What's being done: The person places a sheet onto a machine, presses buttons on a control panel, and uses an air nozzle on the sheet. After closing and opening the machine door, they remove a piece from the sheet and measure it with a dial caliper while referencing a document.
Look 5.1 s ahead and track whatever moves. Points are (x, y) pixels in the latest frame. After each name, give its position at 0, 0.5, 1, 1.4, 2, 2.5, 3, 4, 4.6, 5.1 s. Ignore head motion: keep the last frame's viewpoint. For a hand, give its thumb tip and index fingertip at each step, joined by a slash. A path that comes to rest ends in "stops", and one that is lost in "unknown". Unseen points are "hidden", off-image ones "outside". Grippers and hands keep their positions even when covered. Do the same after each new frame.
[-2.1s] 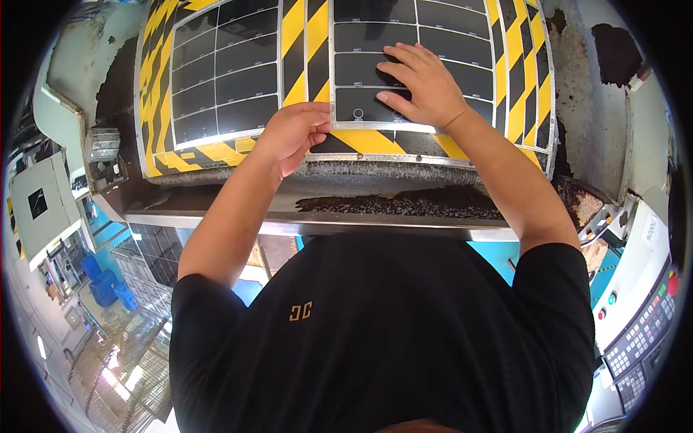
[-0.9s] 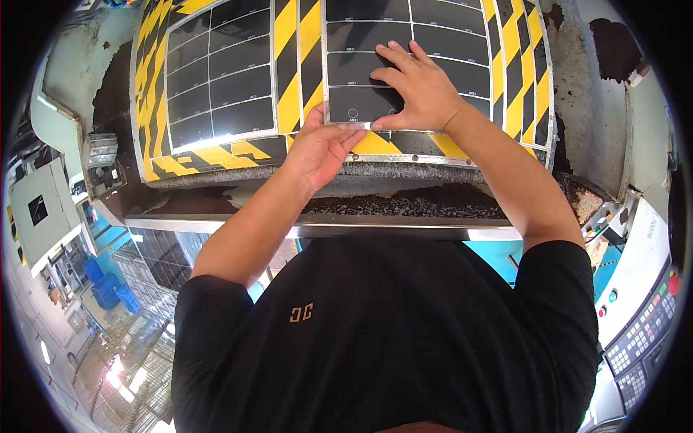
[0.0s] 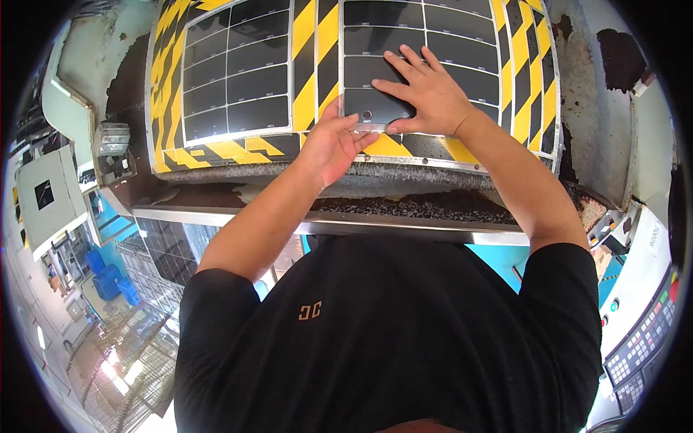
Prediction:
black rectangular piece with two holes: (381, 107) (382, 107) (381, 107) (381, 107) (384, 106) (274, 159) (236, 275) (287, 370) (341, 398) (354, 405)
orange-handled scraper tool: hidden hidden hidden hidden hidden hidden hidden (352, 355) (377, 395) (371, 406)
left hand: (358, 120)/(349, 92) (362, 115)/(347, 84) (360, 112)/(349, 91) (357, 112)/(352, 87) (373, 96)/(360, 95) (263, 185)/(264, 168) (243, 287)/(236, 242) (287, 371)/(281, 361) (343, 398)/(336, 392) (357, 405)/(347, 398)
right hand: (391, 126)/(377, 85) (391, 128)/(375, 87) (392, 127)/(376, 87) (389, 125)/(376, 85) (398, 118)/(385, 64) (421, 57)/(410, 43) (447, 164)/(435, 154) (374, 351)/(364, 345) (394, 390)/(382, 385) (386, 402)/(376, 398)

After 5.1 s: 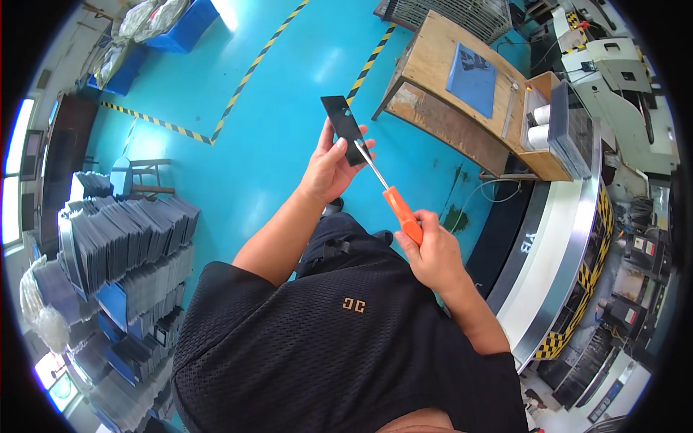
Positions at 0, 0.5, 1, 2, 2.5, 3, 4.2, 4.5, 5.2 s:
black rectangular piece with two holes: (345, 129) (294, 114) (287, 108) (382, 137) (414, 144) (439, 96) (411, 59) (389, 77) (385, 95)
orange-handled scraper tool: (392, 196) (362, 201) (360, 206) (475, 247) (496, 242) (526, 330) hidden hidden hidden
blue clip folder: (472, 79) (472, 79) (472, 79) (472, 79) (472, 79) (472, 79) (485, 66) (458, 87) (460, 86)
white printed document pages: hidden hidden hidden hidden hidden hidden (455, 49) (432, 60) (427, 65)
left hand: (341, 137)/(343, 113) (287, 140)/(278, 97) (298, 127)/(276, 95) (377, 117)/(401, 118) (426, 127)/(408, 121) (445, 72)/(451, 87) (422, 51)/(414, 52) (406, 70)/(403, 71) (402, 83)/(394, 82)
right hand: (397, 236)/(417, 217) (370, 239)/(394, 220) (367, 241)/(385, 231) (468, 273)/(469, 265) (502, 268)/(497, 264) (510, 303)/(509, 309) (454, 80)/(455, 69) (469, 109)/(474, 113) (438, 86)/(437, 94)

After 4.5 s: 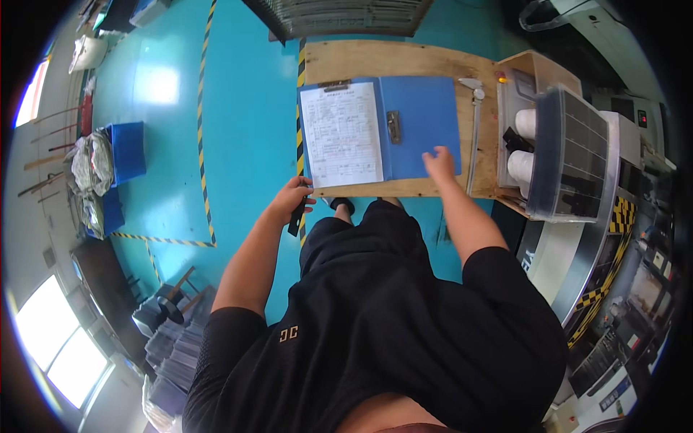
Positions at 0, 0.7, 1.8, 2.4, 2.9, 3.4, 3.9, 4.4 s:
black rectangular piece with two holes: (298, 213) (308, 221) (288, 111) (321, 241) (330, 225) (345, 231) (343, 214) (332, 225)
blue clip folder: (398, 128) (399, 130) (401, 143) (391, 142) stops
white printed document pages: (342, 134) (341, 138) (337, 78) (331, 92) stops
steel dial caliper: (476, 117) (476, 117) (476, 117) (477, 114) (483, 165) (366, 196) (345, 184) (352, 179)
left hand: (312, 189)/(312, 180) (320, 192)/(315, 183) (282, 77)/(284, 71) (317, 227)/(328, 211) (324, 231)/(333, 215) (334, 236)/(343, 209) (346, 229)/(332, 202) (314, 231)/(317, 223)
right hand: (421, 154)/(431, 150) (367, 155)/(373, 157) (431, 195)/(432, 184) (466, 164)/(471, 165) (470, 174)/(463, 179) (367, 218)/(375, 221) (346, 206)/(351, 210) (355, 203)/(362, 206)

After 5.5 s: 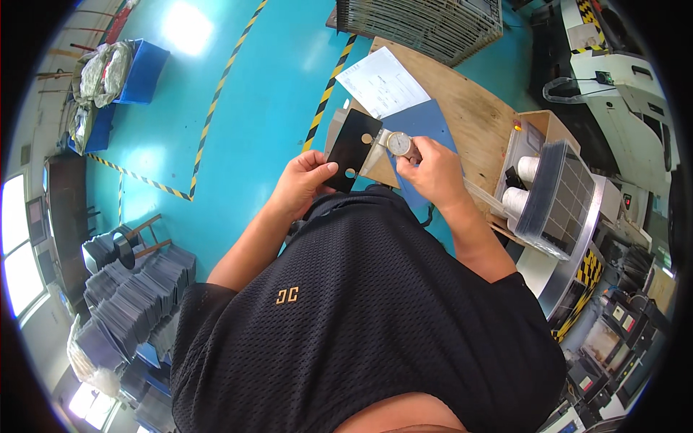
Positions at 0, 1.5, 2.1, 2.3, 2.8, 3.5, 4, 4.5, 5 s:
black rectangular piece with two holes: (351, 150) (343, 161) (347, 162) (348, 163) (355, 159) (360, 159) (332, 169) (340, 176) (337, 157)
steel dial caliper: (403, 146) (388, 156) (388, 159) (390, 159) (397, 158) (401, 160) (415, 152) (408, 155) (428, 173)
left hand: (334, 163)/(330, 164) (335, 174)/(330, 173) (336, 173)/(331, 173) (338, 172)/(335, 170) (349, 182)/(348, 177) (352, 184)/(355, 179) (306, 183)/(310, 174) (313, 146)/(316, 149) (314, 125)/(315, 129)
right hand: (403, 156)/(414, 152) (390, 167)/(403, 161) (389, 171)/(404, 164) (391, 171)/(405, 164) (397, 168)/(413, 163) (400, 171)/(414, 165) (413, 163)/(426, 158) (407, 167)/(421, 162) (430, 182)/(440, 179)

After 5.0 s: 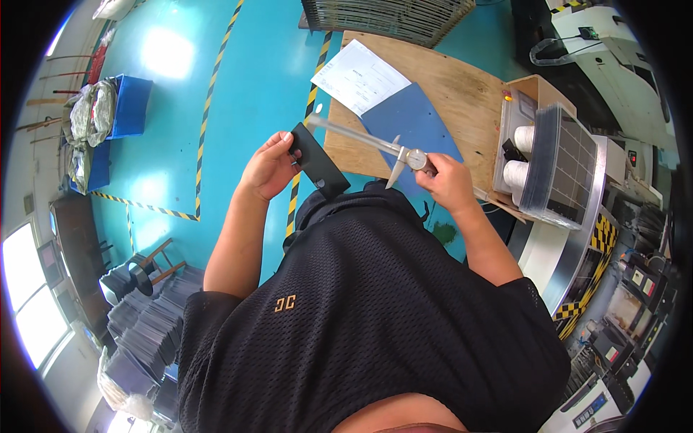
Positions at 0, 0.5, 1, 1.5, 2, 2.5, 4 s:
black rectangular piece with two holes: (318, 161) (331, 150) (329, 145) (326, 146) (328, 146) (327, 146) (329, 152)
steel dial caliper: (417, 160) (408, 148) (402, 147) (395, 145) stops
right hand: (419, 170)/(429, 166) (410, 160)/(420, 153) (404, 161)/(413, 148) (397, 160)/(406, 143) (394, 161)/(408, 139) (395, 160)/(407, 140) (394, 164)/(407, 150)

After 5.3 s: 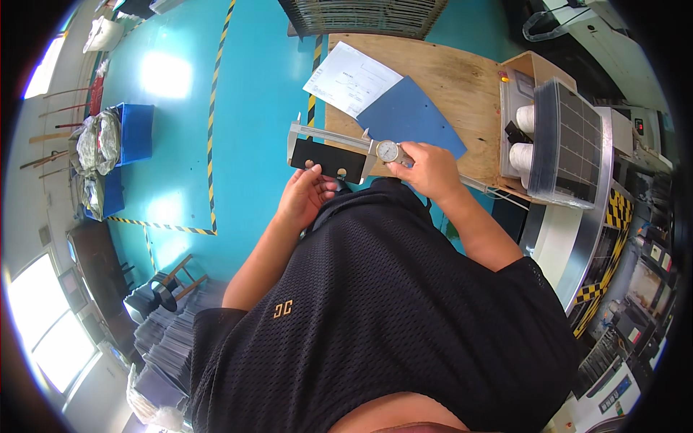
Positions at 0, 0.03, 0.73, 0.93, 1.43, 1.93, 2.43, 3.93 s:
black rectangular piece with two holes: (328, 160) (328, 160) (258, 128) (282, 125) (283, 142) (326, 167) (335, 172) (318, 179)
steel dial caliper: (389, 152) (389, 151) (379, 165) (370, 167) (381, 166) (387, 172) (377, 175) (377, 177)
left hand: (316, 165)/(317, 167) (318, 165)/(319, 167) (256, 136)/(254, 133) (281, 131)/(280, 130) (288, 152)/(285, 142) (319, 176)/(319, 171) (322, 186)/(325, 174) (301, 191)/(303, 185)
right hand: (392, 165)/(406, 155) (391, 165)/(406, 155) (387, 175)/(394, 165) (372, 180)/(382, 173) (377, 175)/(387, 176) (389, 186)/(409, 172) (386, 187)/(388, 161) (388, 186)/(388, 166)

